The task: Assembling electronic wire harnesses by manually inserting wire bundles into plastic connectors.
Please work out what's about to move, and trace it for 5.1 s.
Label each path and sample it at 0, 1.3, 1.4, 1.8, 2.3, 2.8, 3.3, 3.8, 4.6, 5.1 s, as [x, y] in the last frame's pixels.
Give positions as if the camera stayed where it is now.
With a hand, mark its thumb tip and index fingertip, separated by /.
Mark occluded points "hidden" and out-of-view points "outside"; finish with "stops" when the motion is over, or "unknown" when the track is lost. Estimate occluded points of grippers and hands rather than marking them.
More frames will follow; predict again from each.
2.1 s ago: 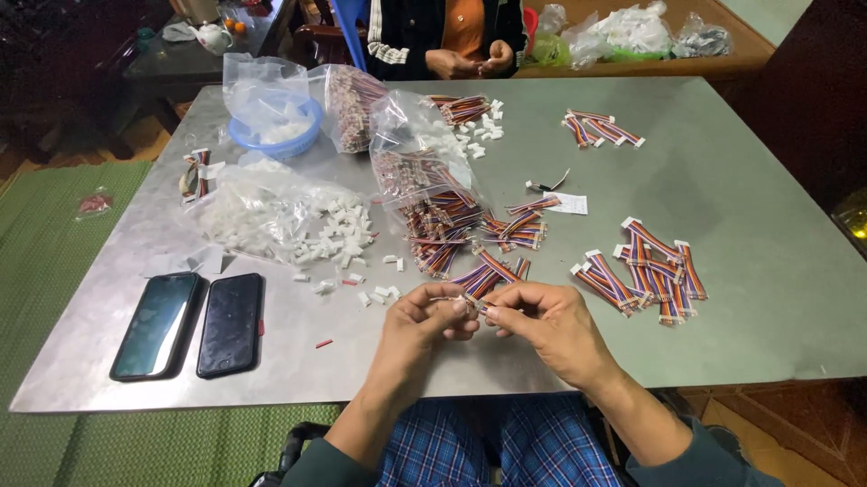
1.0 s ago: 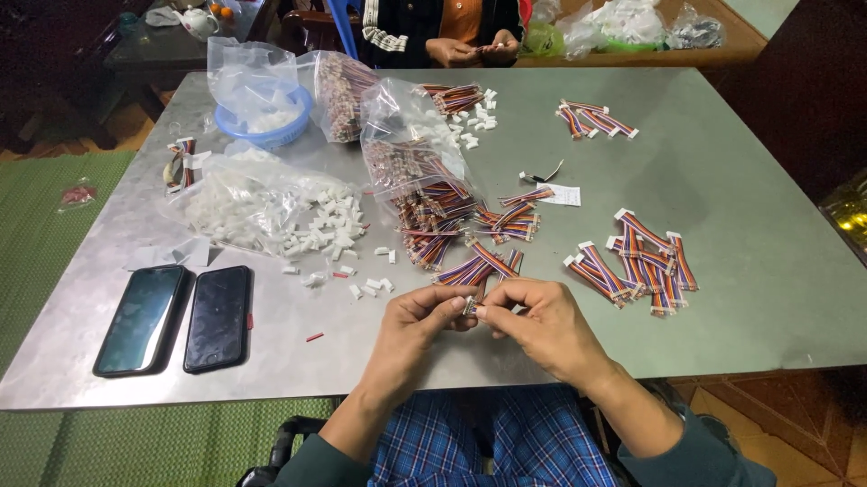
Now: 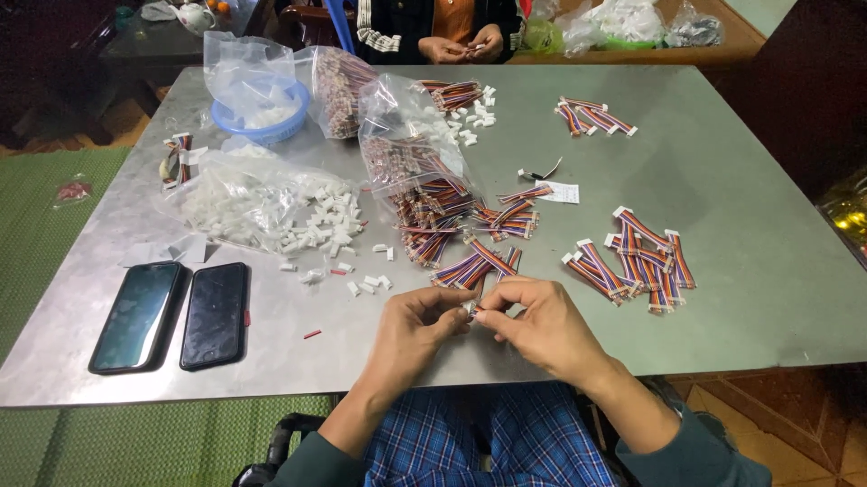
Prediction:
striped ribbon wire bundle: [481, 313] [480, 312] [481, 314] [482, 313] [477, 313] [475, 310] [471, 310] [467, 310] [470, 314] [589, 258]
white plastic connector: [467, 308] [469, 309] [469, 311] [471, 310] [470, 309] [464, 301] [464, 300] [454, 299] [462, 304] [560, 263]
left hand: [466, 312]/[472, 294] [467, 313]/[474, 294] [467, 313]/[474, 295] [469, 312]/[477, 292] [463, 311]/[473, 293] [457, 302]/[467, 284] [461, 299]/[464, 316] [448, 293]/[448, 320] [456, 298]/[457, 319] [443, 293]/[444, 291]
right hand: [476, 318]/[476, 322] [478, 313]/[481, 312] [474, 318]/[480, 311] [479, 312]/[480, 307] [480, 312]/[477, 310] [477, 308]/[470, 307] [467, 308]/[463, 319] [456, 318]/[461, 323] [462, 319]/[465, 325] [559, 262]/[569, 241]

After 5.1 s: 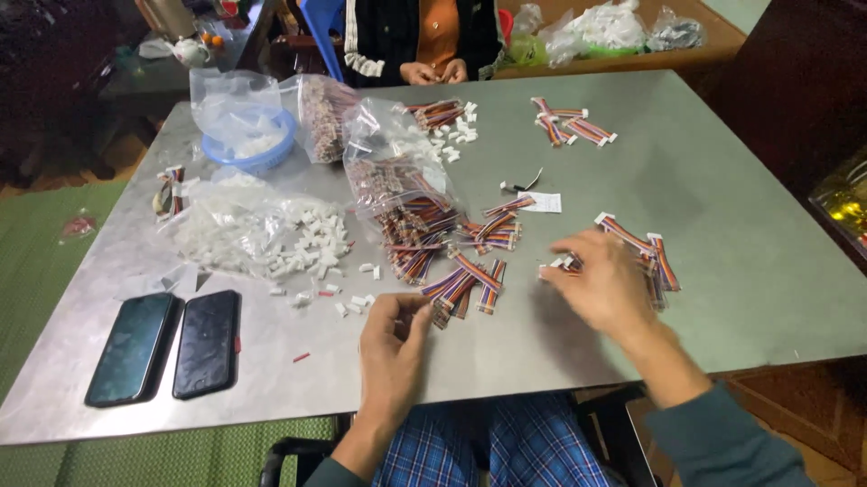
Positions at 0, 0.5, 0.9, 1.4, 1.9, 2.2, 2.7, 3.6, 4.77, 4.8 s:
striped ribbon wire bundle: [477, 271] [462, 250] [450, 294] [460, 304] [468, 322] [465, 321] [470, 354] [455, 326] [469, 316] [469, 316]
white plastic connector: [370, 300] [370, 300] [370, 300] [370, 300] [370, 300] [370, 300] [370, 300] [370, 300] [423, 311] [426, 313]
left hand: [426, 308]/[428, 306] [424, 314]/[410, 276] [454, 326]/[456, 334] [459, 332]/[456, 343] [471, 345]/[468, 353] [470, 344]/[466, 353] [449, 326]/[452, 313] [437, 318]/[439, 330] [430, 317]/[424, 300] [432, 319]/[428, 303]
right hand: [542, 272]/[550, 250] [484, 261]/[479, 257] [460, 298]/[467, 264] [447, 328]/[449, 331] [457, 316]/[473, 325] [453, 315]/[471, 330] [446, 337]/[471, 349] [443, 330]/[443, 343] [459, 316]/[459, 320] [459, 316]/[460, 320]

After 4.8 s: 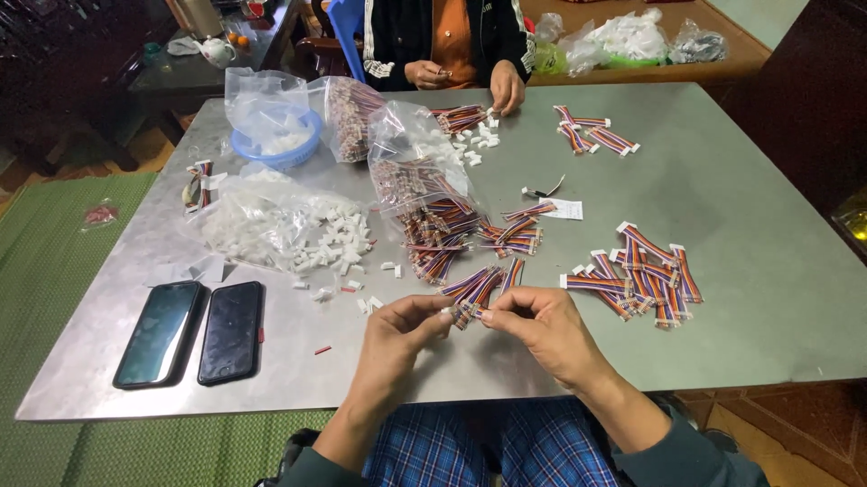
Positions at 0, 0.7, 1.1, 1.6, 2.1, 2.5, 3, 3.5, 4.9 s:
striped ribbon wire bundle: [490, 318] [479, 322] [479, 322] [486, 327] [508, 343] [509, 343] [492, 331] [490, 331] [486, 325]
white plastic connector: [447, 313] [461, 312] [463, 313] [469, 319] [473, 329] [473, 329] [471, 329] [471, 329] [468, 321]
left hand: [453, 320]/[448, 303] [458, 310]/[469, 301] [459, 310]/[472, 303] [464, 316]/[476, 309] [468, 332]/[476, 314] [468, 330]/[476, 314] [467, 330]/[473, 312] [471, 329]/[478, 311] [460, 316]/[473, 314]
right hand: [481, 317]/[481, 321] [475, 322]/[472, 335] [474, 321]/[472, 335] [481, 323]/[491, 341] [484, 334]/[487, 348] [478, 332]/[483, 344] [473, 340]/[485, 344] [475, 339]/[483, 340] [471, 328]/[475, 334]

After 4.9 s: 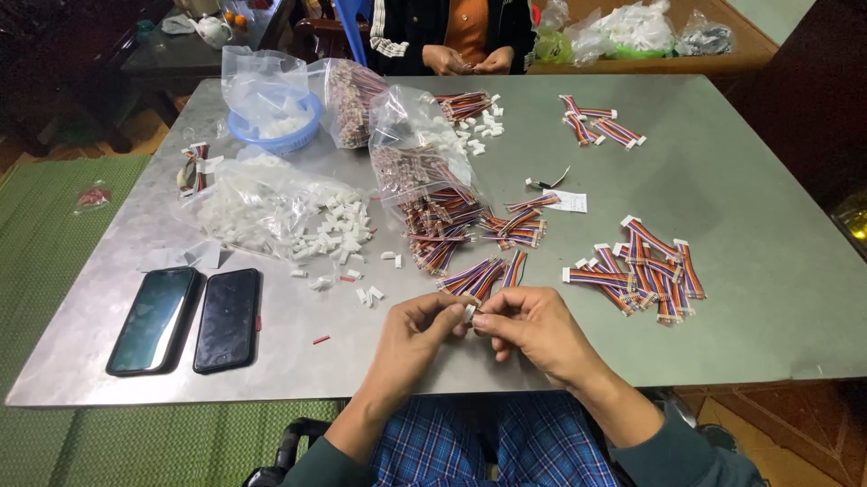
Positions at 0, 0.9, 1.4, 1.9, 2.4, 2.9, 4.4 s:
striped ribbon wire bundle: [488, 317] [487, 331] [488, 321] [563, 273] [555, 291] [566, 286] [562, 279]
white plastic connector: [470, 313] [463, 306] [470, 305] [540, 266] hidden hidden [578, 261]
striped ribbon wire bundle: [515, 271] [515, 271] [515, 271] [515, 271] [515, 271] [494, 267] [482, 319]
small bunch of ribbon wires: [473, 279] [473, 279] [473, 279] [473, 279] [452, 249] [447, 264] [447, 264]
left hand: [462, 307]/[475, 305] [456, 301]/[459, 327] [459, 304]/[460, 323] [468, 313]/[463, 301] [473, 286]/[466, 279] [478, 284]/[479, 275] [482, 344]/[466, 283]
right hand: [473, 320]/[477, 326] [468, 312]/[466, 322] [463, 320]/[468, 329] [538, 278]/[537, 281] [554, 283]/[550, 269] [571, 272]/[564, 266] [472, 317]/[483, 327]

